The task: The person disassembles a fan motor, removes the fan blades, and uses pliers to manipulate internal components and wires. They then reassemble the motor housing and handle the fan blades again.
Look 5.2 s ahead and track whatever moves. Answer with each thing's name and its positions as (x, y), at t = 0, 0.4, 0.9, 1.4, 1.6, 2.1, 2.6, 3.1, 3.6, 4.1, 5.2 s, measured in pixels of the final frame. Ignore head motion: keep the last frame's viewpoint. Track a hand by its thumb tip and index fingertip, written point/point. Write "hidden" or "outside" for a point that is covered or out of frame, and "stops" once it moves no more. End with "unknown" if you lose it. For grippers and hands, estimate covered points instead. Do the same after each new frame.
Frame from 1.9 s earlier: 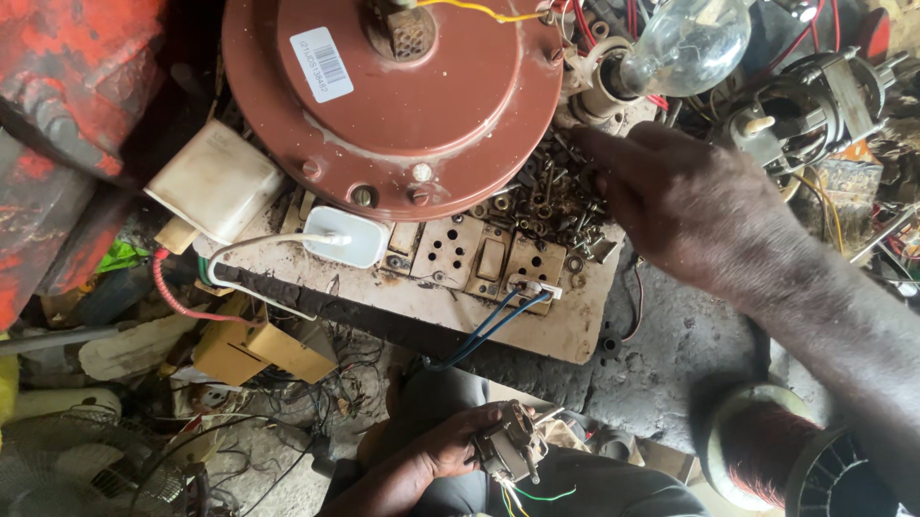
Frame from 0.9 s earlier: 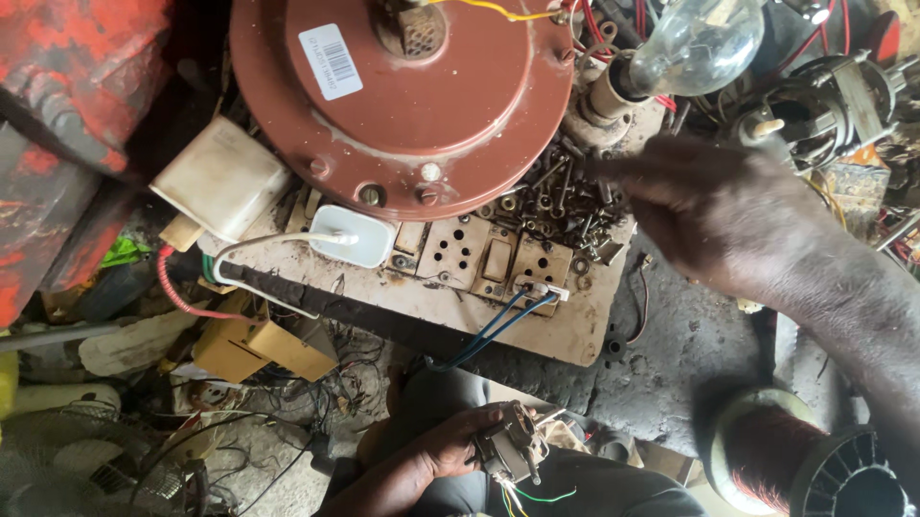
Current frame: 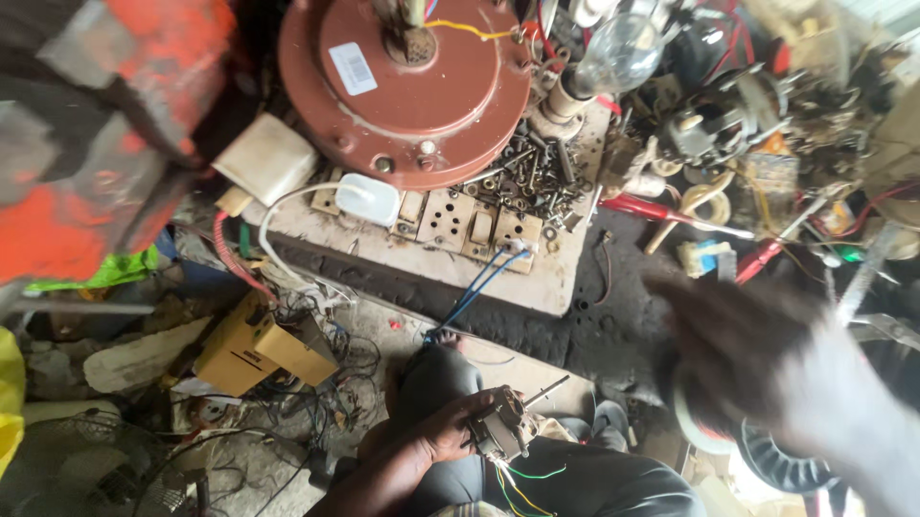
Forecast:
small metal fan motor with wires: (500, 425) (543, 421) (665, 321) (747, 274) (734, 258) (709, 226) (710, 231) (709, 234) (705, 239) (706, 243) (706, 248)
left hand: (488, 394)/(520, 397) (497, 403)/(562, 360) (650, 309)/(698, 253) (744, 269)/(752, 206) (717, 260)/(720, 246) (705, 235)/(683, 161) (725, 233)/(681, 167) (710, 225)/(670, 168) (722, 236)/(674, 176) (723, 253)/(684, 179) (719, 267)/(687, 187)
right hand: (686, 337)/(669, 294) (765, 448)/(791, 425) (772, 378)/(782, 377) (786, 413)/(779, 385) (628, 259)/(610, 226) (510, 176)/(521, 109) (459, 202)/(528, 104) (457, 205)/(536, 108) (436, 307)/(459, 218) (448, 344)/(451, 294) (443, 349)/(475, 314)

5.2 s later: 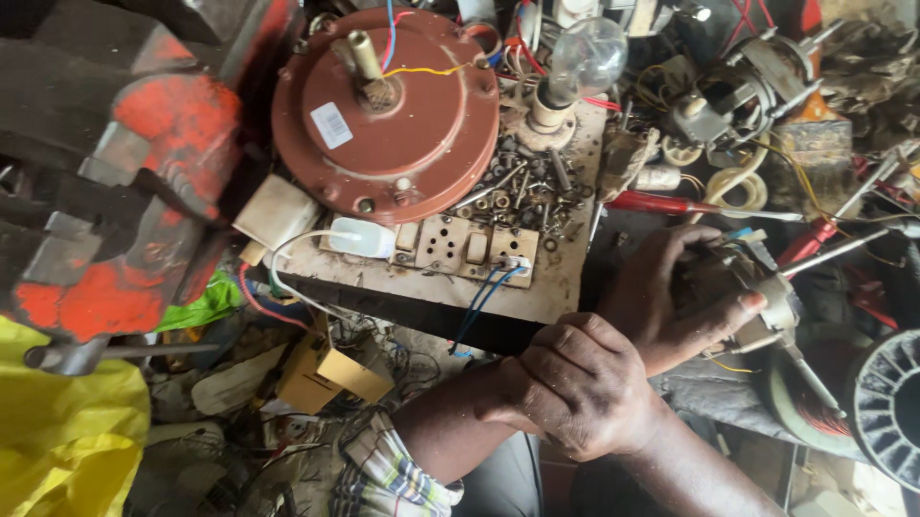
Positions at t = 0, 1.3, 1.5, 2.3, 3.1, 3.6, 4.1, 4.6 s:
small metal fan motor with wires: (736, 293) (680, 286) (689, 404) outside outside outside outside outside
left hand: (753, 312)/(705, 237) (679, 280)/(656, 215) (678, 418)/(670, 317) outside outside outside outside outside
right hand: (481, 404)/(506, 368) outside outside outside outside outside outside outside

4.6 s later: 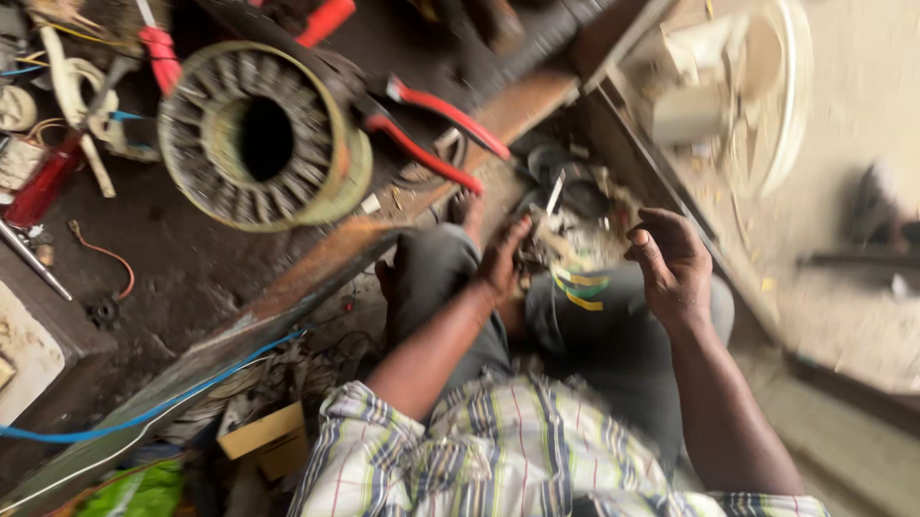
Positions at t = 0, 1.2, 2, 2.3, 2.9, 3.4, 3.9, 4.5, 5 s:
small metal fan motor with wires: (553, 241) hidden hidden (563, 224) (674, 257) (548, 304) (581, 329) (584, 354) (605, 390)
silver locking pliers: hidden hidden hidden (683, 150) (832, 320) outside (769, 384) (777, 416) outside
left hand: (524, 220)/(540, 217) (543, 210)/(537, 210) (551, 205)/(540, 206) (541, 204)/(551, 206) (641, 224)/(668, 213) (517, 280)/(545, 270) (546, 301)/(581, 295) (546, 319)/(594, 320) (564, 329)/(620, 375)
right hand: (637, 234)/(643, 213) (525, 78)/(531, 78) (594, 73)/(596, 82) (693, 203)/(684, 208) (762, 392)/(751, 337) outside (801, 366)/(768, 337) (781, 418)/(753, 394) outside/(763, 490)

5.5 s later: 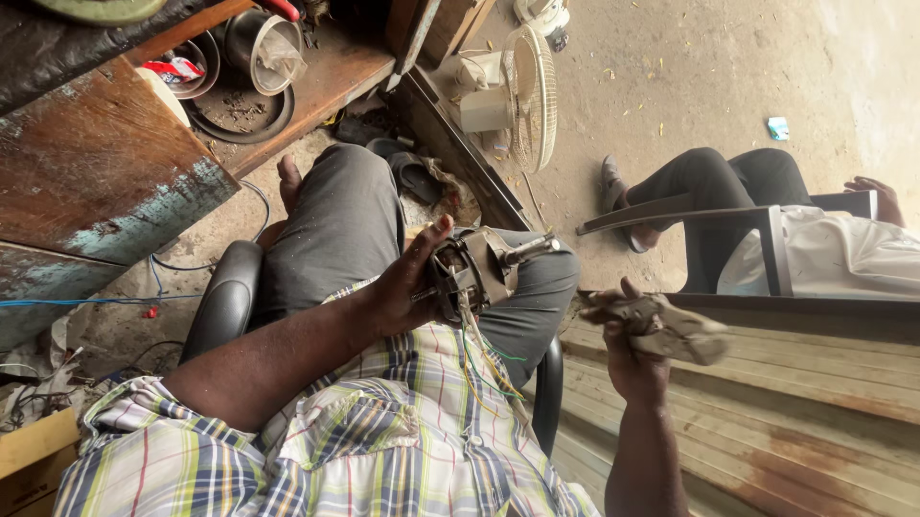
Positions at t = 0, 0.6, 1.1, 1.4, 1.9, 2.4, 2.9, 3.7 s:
small metal fan motor with wires: (471, 270) (485, 279) (477, 278) (479, 272) (469, 263) (461, 264) (468, 269) (490, 295)
silver locking pliers: (664, 327) (636, 278) (721, 323) (655, 334) (673, 304) (656, 312) (687, 314) (599, 277)
left hand: (433, 221)/(485, 257) (450, 229)/(498, 257) (438, 224)/(491, 255) (441, 216)/(491, 261) (427, 209)/(470, 248) (423, 215)/(473, 249) (436, 216)/(481, 260) (470, 238)/(498, 292)
right hand: (614, 321)/(624, 282) (597, 306)/(592, 277) (723, 388)/(700, 319) (677, 360)/(643, 306) (657, 324)/(634, 304) (641, 312)/(623, 286) (603, 325)/(647, 277) (597, 275)/(612, 230)

